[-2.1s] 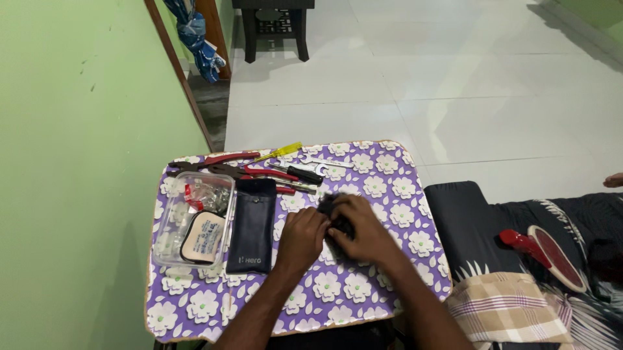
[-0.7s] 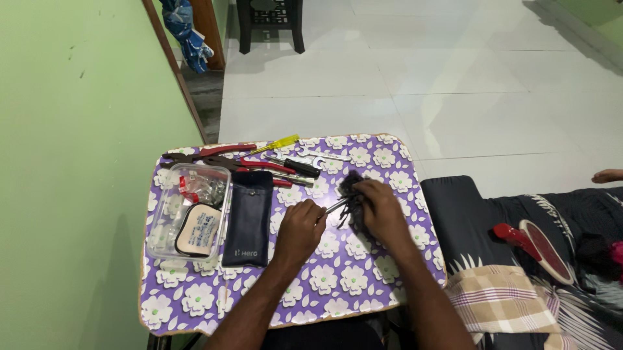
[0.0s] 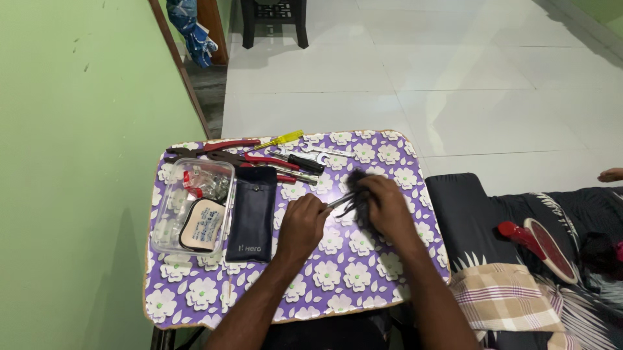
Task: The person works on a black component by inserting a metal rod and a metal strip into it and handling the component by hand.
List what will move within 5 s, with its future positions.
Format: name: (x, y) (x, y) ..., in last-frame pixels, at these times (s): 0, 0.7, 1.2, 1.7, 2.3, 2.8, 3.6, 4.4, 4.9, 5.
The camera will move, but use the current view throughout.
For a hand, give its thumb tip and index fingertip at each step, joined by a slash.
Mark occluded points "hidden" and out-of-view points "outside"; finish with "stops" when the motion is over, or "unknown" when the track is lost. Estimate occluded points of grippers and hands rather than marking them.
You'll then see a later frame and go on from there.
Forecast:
black frayed cloth wad: (361, 201) (368, 190) stops
thin metal rod: (341, 201) (337, 194) (345, 144) (334, 146) stops
dark Hero tool pouch: (251, 214) (251, 214) (260, 202) (271, 208) (286, 213) (293, 218) (290, 225) (284, 225) (279, 211) (272, 207)
flat metal hook spanner: hidden hidden hidden hidden hidden hidden hidden hidden (307, 184) (326, 176)
left hand: (330, 211)/(323, 210) (317, 198)/(315, 204) (288, 224)/(269, 197) (295, 222)/(248, 197) (307, 230)/(267, 200) (305, 235)/(279, 204) (301, 235)/(280, 207) (298, 236)/(271, 205) (292, 224)/(263, 199) (287, 223)/(263, 195)
right hand: (366, 202)/(352, 189) (364, 191)/(363, 183) (366, 145)/(369, 144) (355, 149)/(357, 146) (305, 196)/(297, 190) (315, 221)/(303, 213) (303, 215)/(299, 211) (301, 218)/(296, 219) (326, 181)/(321, 173) (348, 166)/(344, 163)

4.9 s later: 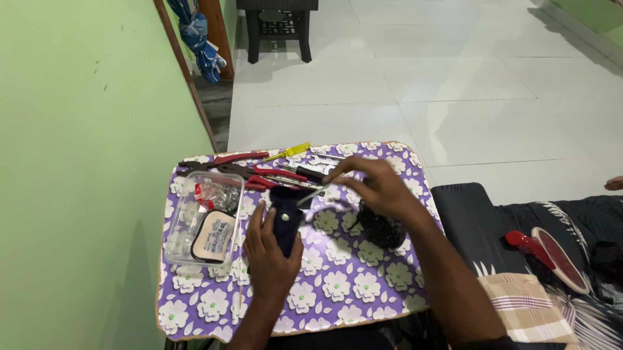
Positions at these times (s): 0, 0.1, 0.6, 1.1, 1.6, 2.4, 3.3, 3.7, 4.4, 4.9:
black frayed cloth wad: (382, 224) (382, 224) (382, 224) (382, 224) (382, 224) (379, 205) (370, 208) (365, 210) (355, 223) (372, 205)
dark Hero tool pouch: (285, 223) (279, 218) (258, 220) (265, 227) stops
flat metal hook spanner: (313, 194) (332, 187) (356, 195) (361, 198) (359, 199) (346, 217) (342, 211) (338, 217) (340, 219) (342, 221)
left hand: (298, 235)/(269, 210) (293, 234)/(270, 207) (276, 224)/(283, 187) (316, 209)/(322, 193) (319, 198)/(323, 186) (337, 228)/(335, 221) (338, 223)/(333, 207) (339, 226)/(336, 211) (331, 227)/(333, 218) (338, 229)/(332, 220)
right hand: (332, 191)/(327, 184) (354, 177)/(350, 174) (377, 179)/(375, 172) (384, 180)/(380, 175) (381, 183)/(378, 177) (393, 202)/(399, 185) (363, 214)/(368, 192) (373, 213)/(359, 193) (359, 226)/(347, 208) (369, 211)/(351, 199)

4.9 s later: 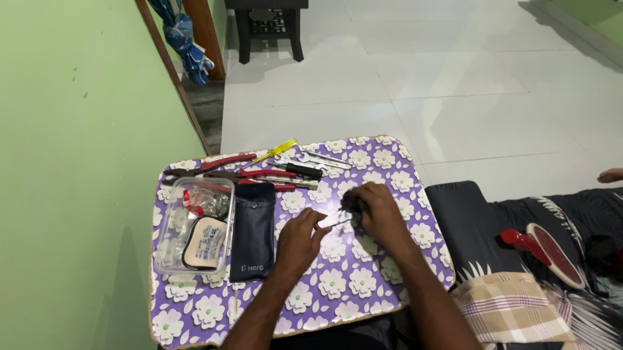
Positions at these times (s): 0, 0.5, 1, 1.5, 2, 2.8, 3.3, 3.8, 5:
black frayed cloth wad: (353, 206) (335, 226) (339, 214) (347, 220) (348, 218) (337, 224) (355, 215) (340, 219) (340, 224)
left hand: (329, 230)/(323, 221) (327, 230)/(323, 222) (317, 232)/(319, 222) (329, 231)/(324, 222) stops
right hand: (360, 211)/(342, 199) (353, 224)/(337, 215) (346, 215)/(338, 202) (355, 227)/(339, 216) (358, 223)/(347, 209) (351, 230)/(337, 218) (359, 225)/(347, 213) (346, 222)/(340, 214) (351, 235)/(337, 226)

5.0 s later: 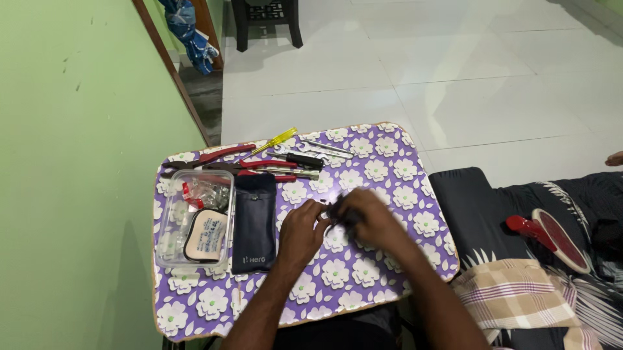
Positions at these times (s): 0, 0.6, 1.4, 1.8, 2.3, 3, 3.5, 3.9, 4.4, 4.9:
black frayed cloth wad: (343, 216) (336, 220) (346, 206) (359, 197) (337, 218) (337, 216) (351, 203) (357, 198) (340, 218) (345, 211)
right hand: (354, 226)/(340, 218) (350, 222)/(341, 214) (355, 216)/(342, 206) (360, 205)/(354, 196) (348, 222)/(340, 215) (349, 221)/(342, 213) (352, 214)/(344, 207) (354, 213)/(348, 202) (355, 220)/(345, 214) (349, 228)/(342, 220)

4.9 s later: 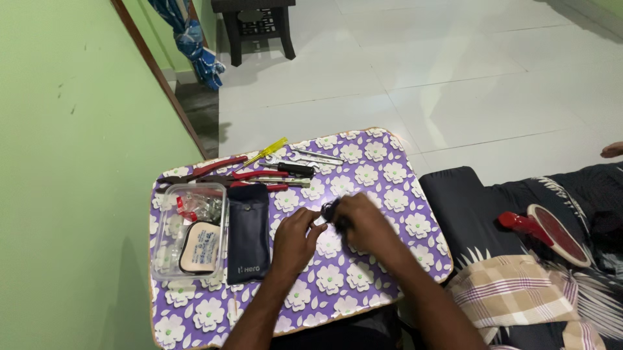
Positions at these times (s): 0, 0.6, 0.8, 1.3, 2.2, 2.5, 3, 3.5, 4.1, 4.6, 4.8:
black frayed cloth wad: (337, 216) (372, 193) (366, 196) (355, 200) (357, 194) (350, 200) (337, 211) (332, 215) (352, 206) (354, 207) (362, 195)
flat metal hook spanner: (320, 220) (330, 215) (334, 217) (330, 187) (335, 213) (334, 217) (325, 214) (327, 198) (327, 215) (330, 203) (333, 204)
left hand: (326, 227)/(319, 219) (325, 226)/(318, 220) (325, 228)/(317, 226) (328, 209)/(325, 217) (323, 214)/(320, 203) (333, 223)/(327, 206) (328, 222)/(320, 209) (322, 222)/(314, 211) (328, 225)/(320, 208) (328, 224)/(320, 204) (331, 226)/(325, 216)
right hand: (342, 232)/(334, 224) (375, 190)/(371, 181) (367, 186)/(368, 178) (363, 184)/(361, 179) (350, 198)/(356, 193) (355, 217)/(350, 195) (350, 211)/(344, 189) (340, 227)/(330, 205) (359, 211)/(349, 191) (361, 216)/(350, 209) (371, 206)/(359, 201)

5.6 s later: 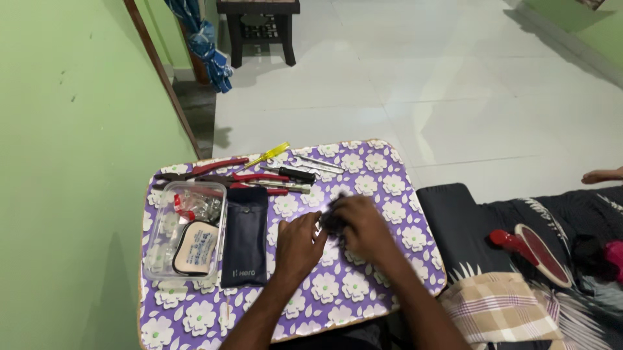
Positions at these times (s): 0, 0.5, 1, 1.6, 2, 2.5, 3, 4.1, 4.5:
black frayed cloth wad: (335, 219) (330, 215) (339, 213) (353, 211) (354, 213) (350, 210) (330, 226) (338, 220) (339, 216)
right hand: (354, 225)/(341, 206) (339, 228)/(329, 217) (353, 216)/(350, 205) (365, 210)/(360, 202) (363, 226)/(351, 213) (353, 215)/(353, 192) (339, 226)/(328, 214) (352, 215)/(343, 202) (350, 219)/(342, 207)

